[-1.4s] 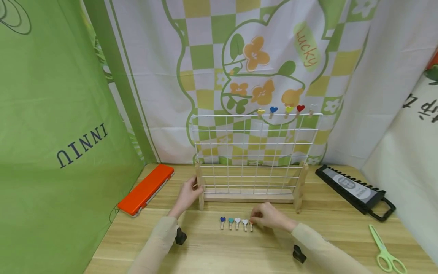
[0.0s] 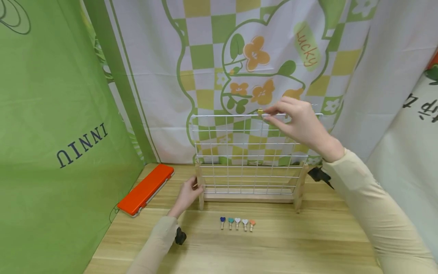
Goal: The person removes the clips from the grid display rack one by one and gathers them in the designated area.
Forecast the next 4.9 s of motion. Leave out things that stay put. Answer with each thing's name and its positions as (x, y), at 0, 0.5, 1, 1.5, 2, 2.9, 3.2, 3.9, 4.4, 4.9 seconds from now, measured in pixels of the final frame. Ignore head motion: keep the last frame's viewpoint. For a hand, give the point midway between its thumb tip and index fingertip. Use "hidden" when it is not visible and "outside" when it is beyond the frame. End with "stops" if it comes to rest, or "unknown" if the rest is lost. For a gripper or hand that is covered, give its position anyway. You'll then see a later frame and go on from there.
yellow heart clip: (260, 113) (260, 113) (260, 112) (260, 110) (264, 132) (260, 198) (259, 215) (260, 225) stops
right hand: (267, 118) (262, 113) (262, 110) (264, 108) (268, 130) (262, 194) (261, 209) (261, 219) (260, 218) (264, 198)

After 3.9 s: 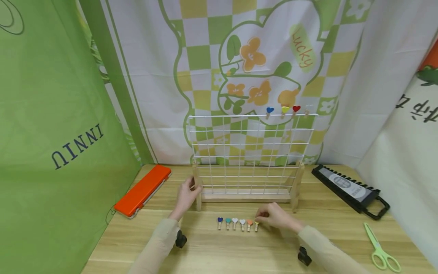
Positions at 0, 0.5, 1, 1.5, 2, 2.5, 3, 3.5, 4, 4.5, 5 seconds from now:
blue heart clip: (270, 112) (270, 112) (270, 112) (270, 112) (270, 112) (268, 112) (269, 112) (273, 126) (267, 174) (262, 209) (263, 224)
right hand: (258, 218) (257, 218) (261, 198) (271, 142) (277, 108) (271, 110) (273, 109) (276, 125) (270, 170) (264, 204) (263, 217)

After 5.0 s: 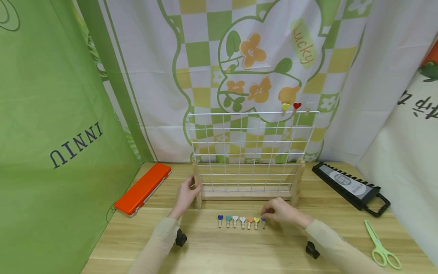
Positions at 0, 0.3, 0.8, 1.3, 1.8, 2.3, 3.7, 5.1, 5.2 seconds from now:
yellow heart clip: (285, 109) (285, 109) (285, 109) (285, 109) (285, 109) (285, 110) (286, 120) (270, 222) (270, 223)
right hand: (264, 216) (263, 216) (262, 216) (267, 205) (283, 141) (290, 105) (290, 117) (270, 215) (270, 216)

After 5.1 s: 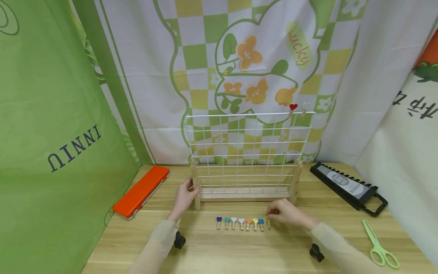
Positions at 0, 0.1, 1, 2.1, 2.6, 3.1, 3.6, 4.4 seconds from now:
red heart clip: (293, 109) (293, 109) (293, 109) (293, 109) (292, 109) (292, 110) (292, 110) (294, 118)
right hand: (269, 216) (268, 217) (267, 217) (304, 110) (297, 105) (295, 107) (296, 107) (298, 118)

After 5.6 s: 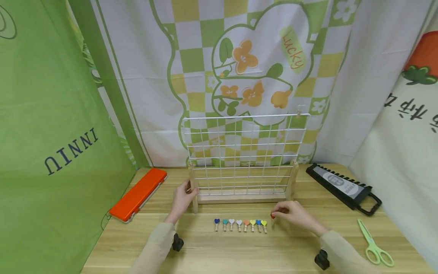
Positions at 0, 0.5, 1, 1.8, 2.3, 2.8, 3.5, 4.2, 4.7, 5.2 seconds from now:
white heart clip: (300, 110) (300, 110) (300, 110) (300, 110) (300, 110) (300, 110) (300, 111) (301, 110) (304, 119) (296, 166)
right hand: (274, 213) (272, 218) (271, 219) (276, 210) (299, 158) (312, 112) (303, 108) (305, 107) (308, 118) (299, 163)

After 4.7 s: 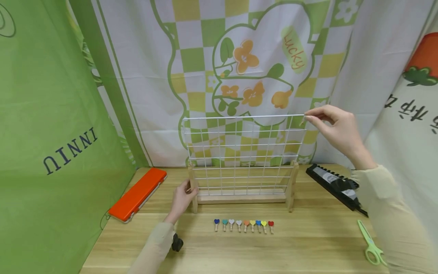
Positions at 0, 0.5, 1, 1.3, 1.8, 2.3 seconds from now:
white heart clip: (305, 119) (296, 166) (286, 200) (281, 215) (280, 223) (279, 226)
right hand: (308, 118) (300, 164) (288, 196) (283, 210) (280, 218) (279, 219)

